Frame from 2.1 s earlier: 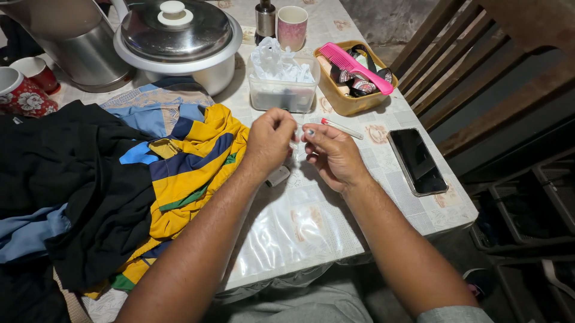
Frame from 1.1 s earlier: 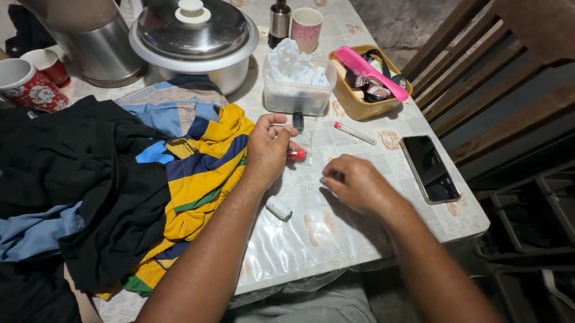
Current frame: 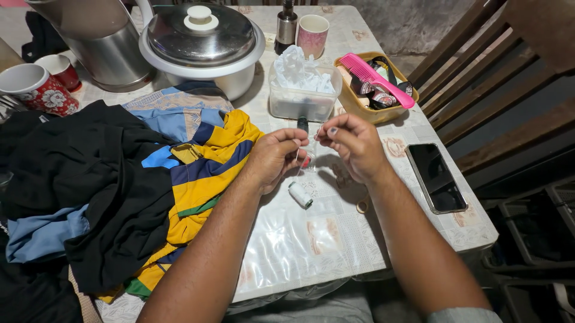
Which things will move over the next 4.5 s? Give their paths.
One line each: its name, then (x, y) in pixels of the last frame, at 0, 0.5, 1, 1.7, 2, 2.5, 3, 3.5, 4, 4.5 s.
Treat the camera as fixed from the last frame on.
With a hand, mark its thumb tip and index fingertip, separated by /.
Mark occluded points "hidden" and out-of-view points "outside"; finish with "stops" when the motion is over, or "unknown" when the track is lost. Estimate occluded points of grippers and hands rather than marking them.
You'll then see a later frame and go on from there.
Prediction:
white thread spool: (300, 195) (320, 184) stops
sewing needle with white thread: (303, 149) (308, 147) (315, 142) (319, 147) (318, 147) (309, 145) (304, 143) (301, 142) (296, 136) (296, 135)
left hand: (299, 141)/(305, 136) (299, 136)/(312, 141) (318, 151)/(318, 150) (318, 158)/(315, 157) (318, 160)/(315, 159) (307, 146)/(303, 138) (304, 144)/(306, 135) (298, 141)/(296, 144) (283, 132)/(287, 129) (283, 129)/(280, 122)
right hand: (331, 131)/(328, 127) (321, 149)/(317, 146) (316, 128)/(309, 144) (336, 115)/(329, 116) (343, 110)/(336, 111) (340, 112)/(332, 114) (310, 145)/(308, 156) (308, 144)/(303, 144) (311, 140)/(308, 139) (310, 139)/(309, 139)

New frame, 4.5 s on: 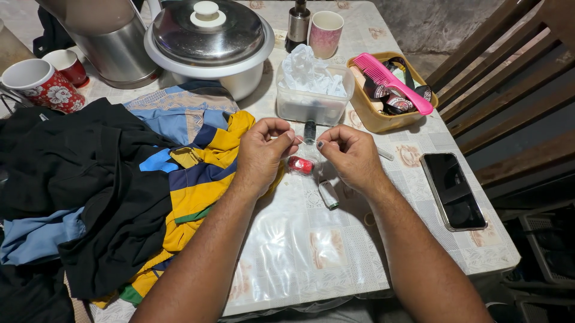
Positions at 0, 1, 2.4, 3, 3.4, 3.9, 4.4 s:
small yellow-handled scissors: (370, 217) (370, 217) (370, 217) (370, 217) (370, 217) (370, 217) (384, 202)
sewing needle with white thread: (305, 140) (307, 142) (317, 145) (314, 145) (318, 146) (324, 147) (324, 158)
left hand: (292, 133)/(289, 126) (299, 138)/(296, 127) (314, 148)/(317, 140) (309, 148)/(306, 135) (314, 146)/(316, 134) (322, 150)/(320, 148) (319, 162)/(319, 159)
right hand: (320, 145)/(319, 145) (319, 142)/(319, 142) (323, 139)/(323, 140) (322, 139)/(321, 138) (323, 140)/(319, 135) (353, 126)/(348, 121) (388, 217)/(400, 209)

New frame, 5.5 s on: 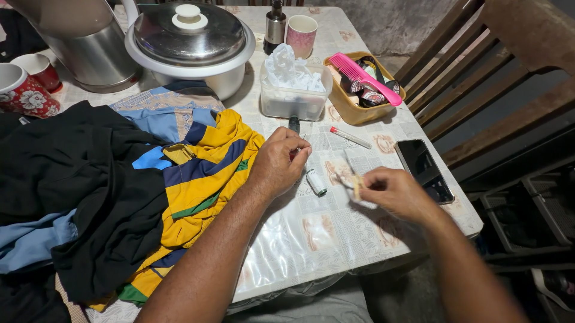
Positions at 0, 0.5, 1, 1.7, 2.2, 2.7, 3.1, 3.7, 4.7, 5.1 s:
small yellow-handled scissors: (353, 179) (326, 169) (326, 173) (325, 174) (326, 174) (325, 175) stops
left hand: (307, 151)/(307, 150) (308, 154)/(312, 151) (310, 156)/(313, 154) (312, 160)/(313, 155) (314, 160)/(314, 156) (314, 161)/(313, 157) (314, 161)/(314, 157) (312, 160)/(313, 156) (313, 165)/(314, 160) (314, 165)/(314, 160)
right hand: (359, 195)/(360, 193) (331, 188)/(331, 186) (333, 192)/(333, 189) (331, 195)/(332, 191) (331, 193)/(333, 192) (329, 198)/(333, 196) (331, 196)/(332, 194) (332, 198)/(335, 195) stops

